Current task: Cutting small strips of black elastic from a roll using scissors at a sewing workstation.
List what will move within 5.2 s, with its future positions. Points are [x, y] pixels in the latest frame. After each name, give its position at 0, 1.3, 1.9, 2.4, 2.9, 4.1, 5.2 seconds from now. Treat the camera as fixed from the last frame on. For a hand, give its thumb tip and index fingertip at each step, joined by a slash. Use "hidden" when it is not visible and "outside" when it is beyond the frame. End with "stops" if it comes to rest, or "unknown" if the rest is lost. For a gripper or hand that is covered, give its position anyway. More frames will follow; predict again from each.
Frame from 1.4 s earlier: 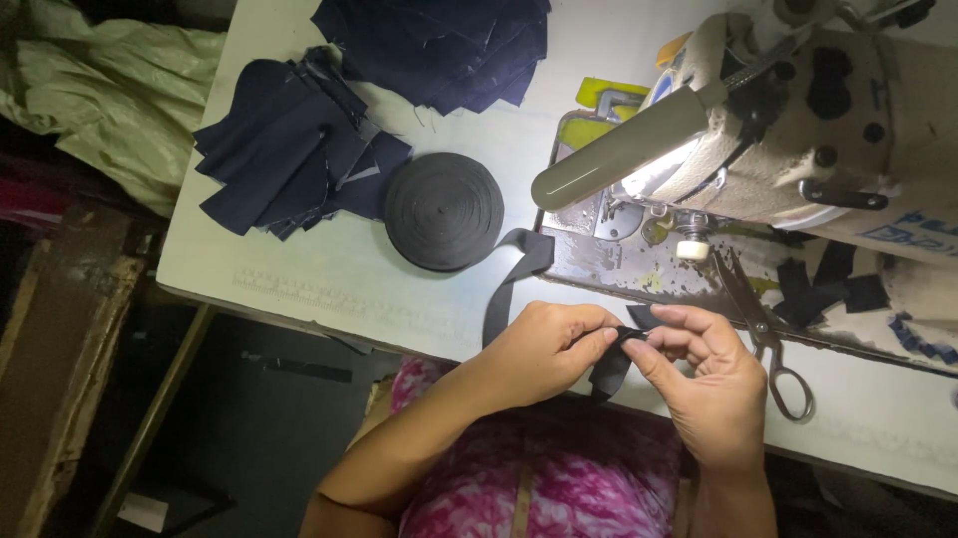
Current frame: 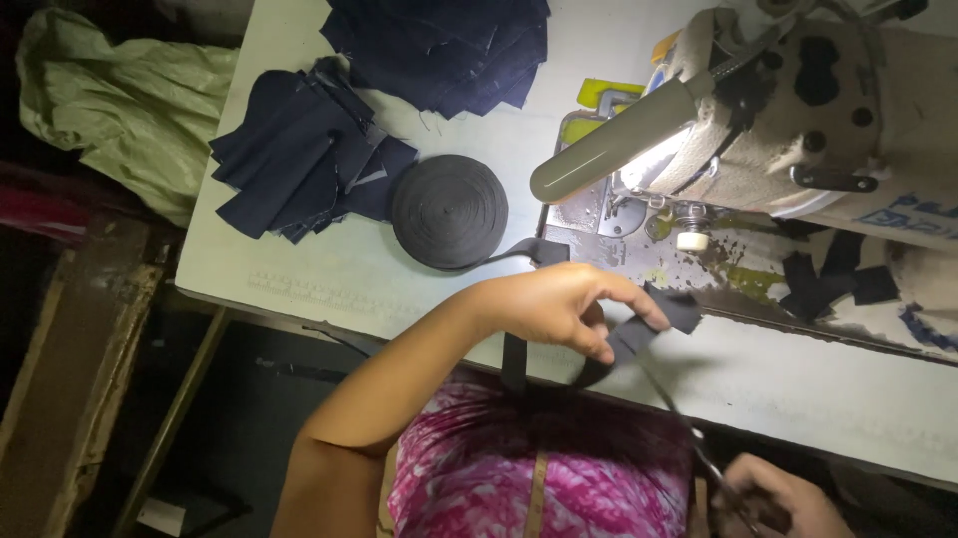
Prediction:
metal tailor's scissors: [692, 433] [699, 378] [690, 357] [683, 341] stops
long black elastic band: [599, 363] [580, 336] [595, 352] [585, 304] [587, 292] stops
short black elastic strip: [677, 311] [666, 293] stops
short black elastic strip: hidden [636, 272] [677, 314] [816, 287] hidden hidden hidden
left hand: [607, 364]/[664, 331] [587, 318]/[641, 284] [614, 342]/[666, 320] [585, 273]/[596, 238] [591, 267]/[602, 237] [587, 263]/[604, 245] [589, 259]/[605, 244]
right hand: [712, 515]/[718, 510] [713, 452]/[752, 429] [687, 299]/[688, 289] [845, 294]/[828, 276] [734, 259]/[753, 263] [844, 264]/[870, 278] [827, 309]/[802, 288]

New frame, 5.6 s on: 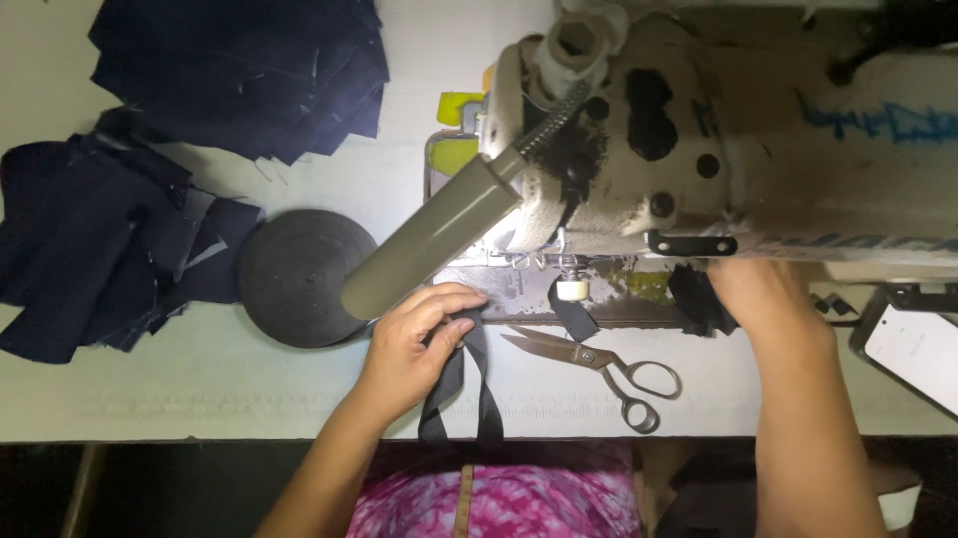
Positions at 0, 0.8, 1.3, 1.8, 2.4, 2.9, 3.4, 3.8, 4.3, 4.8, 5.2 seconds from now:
long black elastic band: [477, 356] [471, 358] [471, 354] [465, 362] [468, 357] [466, 356] [464, 361] stops
short black elastic strip: hidden hidden hidden hidden hidden hidden hidden hidden [658, 277] [638, 278] [626, 294]
left hand: [472, 318]/[484, 298] [462, 323]/[479, 309] [462, 320]/[481, 306] [457, 319]/[474, 305] [459, 322]/[479, 311] [458, 320]/[477, 309] [456, 324]/[476, 313] [450, 323]/[477, 318] [450, 339]/[461, 312] [453, 336]/[466, 317] [454, 333]/[468, 317]
right hand: [740, 255]/[728, 250] [818, 289]/[808, 264] [773, 264]/[761, 288] [742, 261]/[742, 268] [721, 310]/[732, 302] [756, 247]/[768, 279] [714, 346]/[690, 315] [693, 277]/[691, 269] [703, 277]/[697, 258] [658, 296]/[658, 286] [686, 279]/[686, 283]

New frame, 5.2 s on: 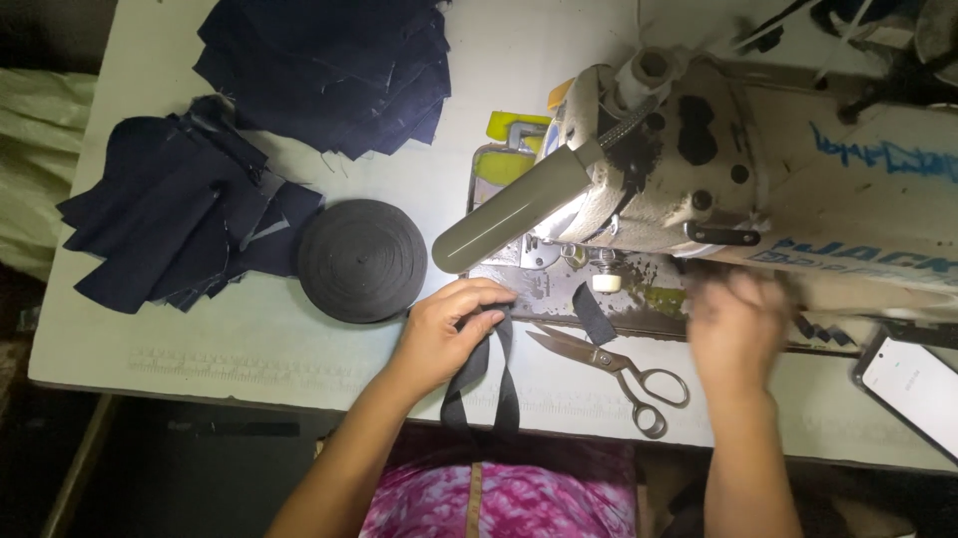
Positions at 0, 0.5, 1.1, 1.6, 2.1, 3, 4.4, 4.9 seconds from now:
metal tailor's scissors: [614, 362] [614, 362] [614, 362] [614, 362] [614, 362] [639, 457] [663, 324] [666, 316]
long black elastic band: [504, 344] [506, 358] [534, 385] [547, 394] [559, 403] [539, 418] [605, 381] [605, 382]
short black elastic strip: [651, 298] [636, 315] [553, 340] [558, 341] [578, 351] [615, 365] hidden hidden
left hand: [500, 313]/[513, 300] [505, 319]/[512, 288] [540, 349]/[529, 285] [536, 363]/[531, 288] [574, 382]/[561, 370] [551, 410]/[604, 377] [603, 383]/[644, 331] [610, 372]/[622, 308]
right hand: [704, 292]/[704, 297] [614, 307]/[618, 288] [560, 355]/[582, 320] [561, 350]/[580, 312] [593, 335]/[605, 323] [644, 516]/[659, 516] [690, 368]/[714, 330] [686, 326]/[700, 326]

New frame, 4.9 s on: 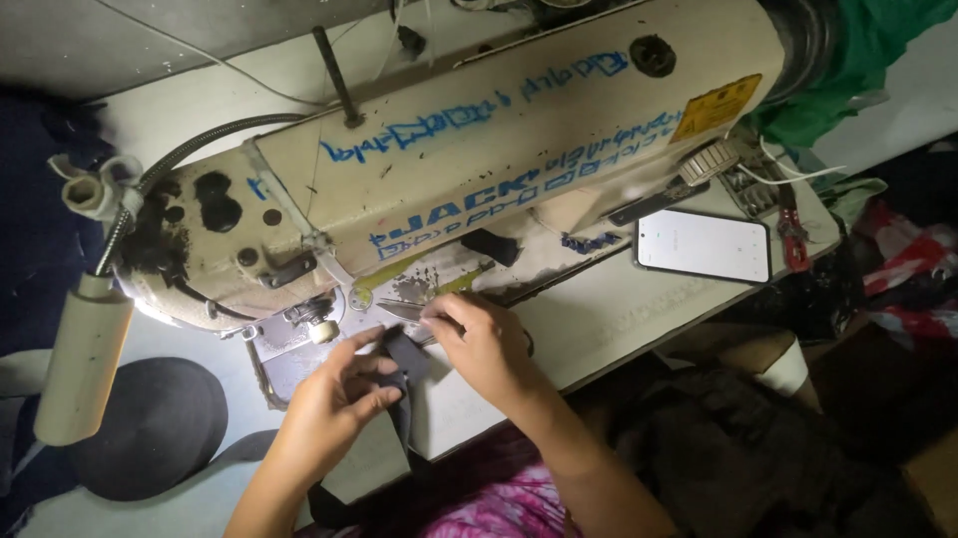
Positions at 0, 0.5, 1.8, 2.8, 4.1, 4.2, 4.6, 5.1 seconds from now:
long black elastic band: [398, 407] [401, 402] [323, 438] [292, 442] [306, 416] [307, 416] [309, 415] [310, 447]
short black elastic strip: [407, 356] [407, 356] [407, 356] [407, 356] [407, 289] [406, 288] [397, 296] [397, 296]
short black elastic strip: hidden hidden hidden hidden hidden hidden [428, 290] [329, 418]
left hand: [396, 396]/[385, 332] [387, 376]/[392, 370] [312, 407]/[324, 392] [286, 410]/[295, 394] [295, 383]/[309, 377] [296, 383]/[309, 376] [294, 383]/[310, 375] [300, 403]/[318, 391]
right hand: [425, 323]/[431, 318] [443, 311]/[426, 298] [715, 281]/[702, 243] [427, 351]/[416, 341] [406, 308]/[409, 295] [411, 300]/[413, 294] [442, 285]/[438, 268] [331, 393]/[336, 358]

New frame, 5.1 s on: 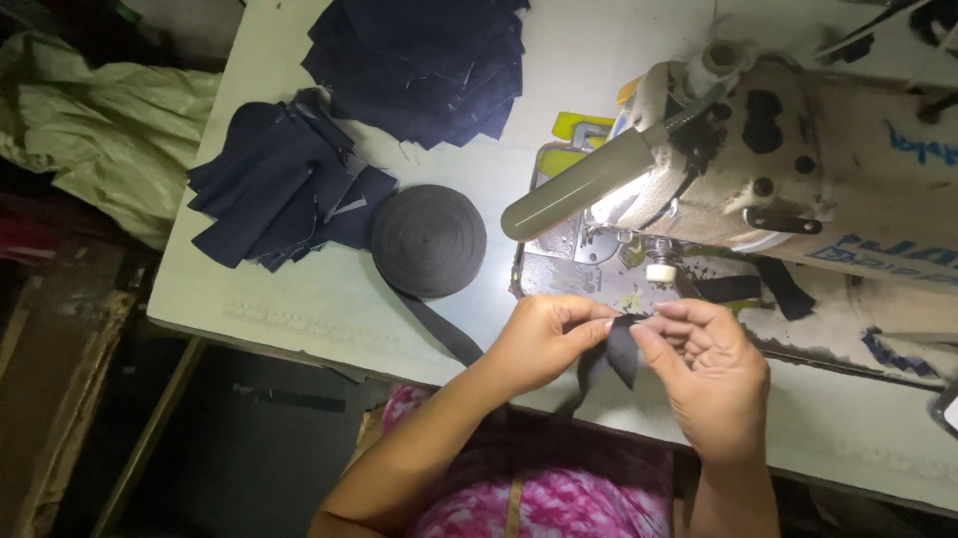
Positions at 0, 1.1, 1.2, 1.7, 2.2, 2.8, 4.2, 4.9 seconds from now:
metal tailor's scissors: hidden hidden [701, 320] [715, 401] [712, 401] [708, 401] [741, 366] [741, 366]
long black elastic band: [590, 363] [617, 377] [611, 377] [610, 384] [617, 397] [592, 377] [585, 366] [613, 378]
short black elastic strip: [623, 353] [641, 328] [635, 325] [637, 341] [650, 364] [626, 311] [627, 315] [797, 317]
left hand: [612, 325]/[622, 323] [628, 362]/[632, 348] [622, 360]/[627, 343] [622, 367]/[620, 337] [630, 376]/[621, 343] [599, 375]/[627, 331] [602, 351]/[650, 306] [622, 358]/[633, 346]
right hand: [639, 334]/[661, 308] [673, 326]/[693, 297] [719, 351]/[715, 334] [739, 440]/[740, 422] [647, 373]/[658, 335] [722, 469]/[732, 429] [784, 429]/[771, 421] [837, 310]/[844, 298]

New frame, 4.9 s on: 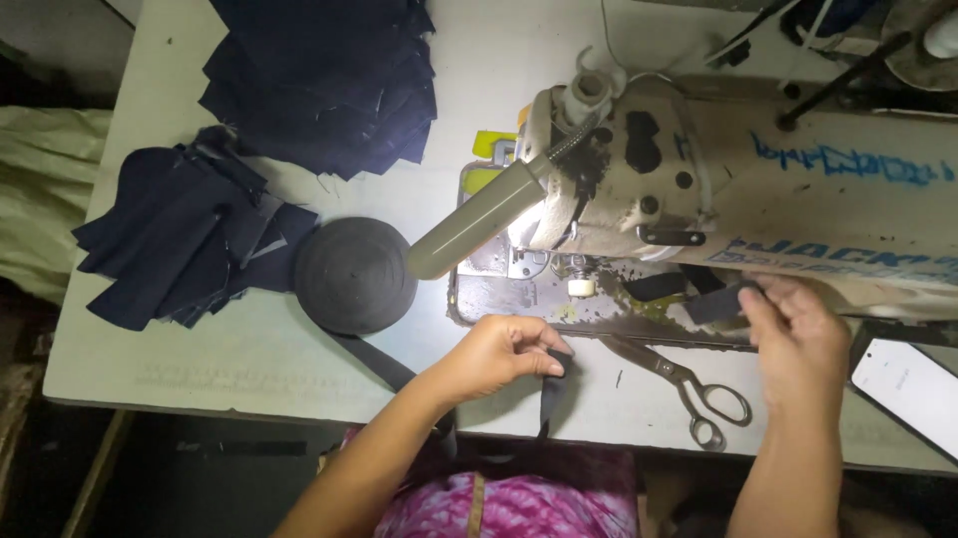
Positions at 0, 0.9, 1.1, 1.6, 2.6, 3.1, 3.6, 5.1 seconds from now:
metal tailor's scissors: [674, 374] [674, 374] [674, 374] [674, 374] [674, 374] [690, 380] [731, 407] [677, 439]
long black elastic band: [552, 392] [538, 380] [541, 379] [528, 353] [544, 401] [548, 380] [586, 391] [540, 389]
short black elastic strip: [654, 287] [654, 287] [654, 287] [651, 289] [556, 344] hidden hidden hidden
left hand: [558, 370]/[569, 357] [555, 347]/[551, 354] [550, 345]/[546, 356] [528, 321]/[528, 314] [552, 374]/[536, 369] [551, 353]/[557, 350] [595, 375]/[600, 371] [569, 368]/[566, 350]
right hand: [746, 298]/[751, 286] [755, 290]/[751, 291] [748, 286]/[777, 282] [623, 304]/[637, 294] [559, 347]/[569, 330] [708, 444]/[713, 416] [719, 465]/[722, 448] [690, 503]/[705, 493]

